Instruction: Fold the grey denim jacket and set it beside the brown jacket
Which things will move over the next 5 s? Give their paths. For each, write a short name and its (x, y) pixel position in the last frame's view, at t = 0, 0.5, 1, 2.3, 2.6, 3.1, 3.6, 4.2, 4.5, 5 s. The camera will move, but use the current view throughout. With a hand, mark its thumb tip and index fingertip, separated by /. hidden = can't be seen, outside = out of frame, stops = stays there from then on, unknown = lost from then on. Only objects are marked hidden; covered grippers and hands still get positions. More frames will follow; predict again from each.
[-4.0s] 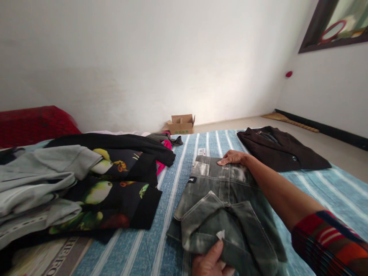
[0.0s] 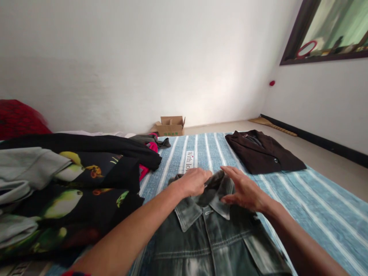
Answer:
grey denim jacket: (210, 244) (215, 218) (217, 219) (210, 225) (208, 228) (211, 241) (217, 262) (213, 259) (211, 247) (213, 249)
left hand: (202, 186)/(207, 184) (213, 204)/(214, 201) (209, 208)/(214, 208) (200, 186)/(201, 183) (201, 187)/(202, 182) (200, 183)/(202, 180) (207, 240)/(198, 209) (175, 207)/(175, 193) (166, 199)/(167, 190) (167, 195)/(165, 187)
right hand: (224, 198)/(220, 170) (225, 196)/(227, 194) (233, 200)/(230, 200) (221, 189)/(220, 172) (216, 201)/(214, 185) (213, 204)/(213, 186) (207, 247)/(210, 217) (205, 246)/(210, 216) (231, 208)/(231, 195) (243, 201)/(245, 205)

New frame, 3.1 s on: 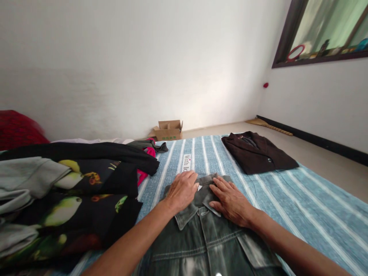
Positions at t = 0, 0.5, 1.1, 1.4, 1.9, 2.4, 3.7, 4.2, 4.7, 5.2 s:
grey denim jacket: (208, 242) (216, 255) (212, 252) (209, 244) (211, 247) (215, 246) (215, 246) (216, 247) (216, 245) (214, 243)
left hand: (196, 185)/(199, 183) (204, 240)/(195, 211) (173, 210)/(173, 196) (164, 203)/(165, 193) (165, 198)/(163, 191) (166, 198)/(166, 193) (174, 222)/(169, 230) (171, 212)/(169, 226) (173, 212)/(169, 225) (173, 209)/(170, 223)
right hand: (209, 205)/(209, 188) (203, 247)/(207, 218) (201, 246)/(206, 217) (226, 208)/(226, 196) (239, 201)/(241, 205) (240, 202)/(244, 205) (240, 206)/(244, 214) stops

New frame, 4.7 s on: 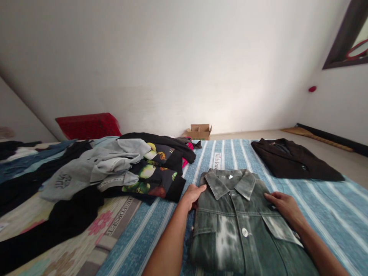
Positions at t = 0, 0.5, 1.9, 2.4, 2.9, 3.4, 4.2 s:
grey denim jacket: (239, 219) (238, 218) (239, 210) (240, 212) (235, 209) (234, 209) (233, 206)
left hand: (208, 185)/(205, 194) (208, 184)/(205, 193) (266, 242)/(250, 212) unknown
right hand: (264, 194)/(268, 203) (264, 192)/(268, 201) (266, 190)/(269, 198) (271, 188)/(273, 193) (236, 190)/(233, 190) (237, 188)/(234, 190) (233, 189)/(230, 189)

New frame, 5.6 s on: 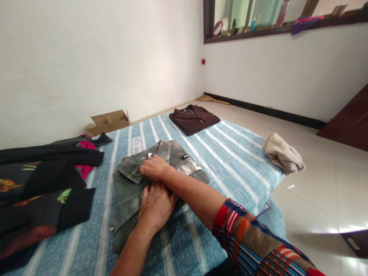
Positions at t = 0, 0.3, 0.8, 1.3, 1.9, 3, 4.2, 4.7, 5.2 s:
grey denim jacket: (156, 186) (158, 185) (159, 186) (164, 187) (163, 188) (169, 190) stops
left hand: (175, 190)/(169, 184) (175, 190)/(169, 184) (178, 192)/(168, 179) (181, 195)/(168, 182) stops
right hand: (142, 173)/(147, 174) (142, 172)/(147, 174) (150, 173)/(149, 174) (152, 176)/(150, 180) (153, 175)/(145, 178) (152, 168)/(143, 169) (152, 173)/(151, 179) (155, 173)/(154, 179) (155, 178)/(154, 178)

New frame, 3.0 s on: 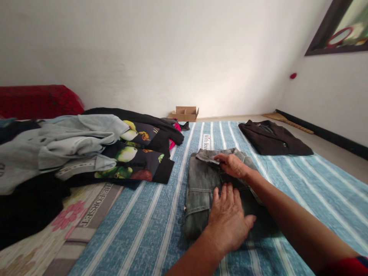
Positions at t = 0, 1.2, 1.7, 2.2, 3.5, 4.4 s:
left hand: (257, 215)/(238, 188) (257, 215)/(238, 189) (257, 215)/(238, 189) (258, 214)/(238, 189) (258, 215)/(238, 189) (235, 191)/(234, 192)
right hand: (223, 164)/(214, 160) (224, 169)/(220, 174) (226, 171)/(221, 175) (223, 174)/(221, 174) (222, 173)/(221, 174) (222, 172)/(221, 176)

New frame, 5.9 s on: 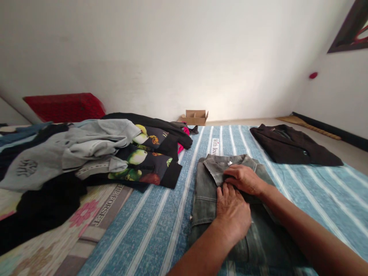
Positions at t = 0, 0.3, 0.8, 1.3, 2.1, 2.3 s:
right hand: (227, 178)/(227, 180) (228, 178)/(227, 181) (226, 178)/(226, 181) (230, 172)/(230, 177) (226, 171)/(227, 173) (235, 164)/(234, 166)

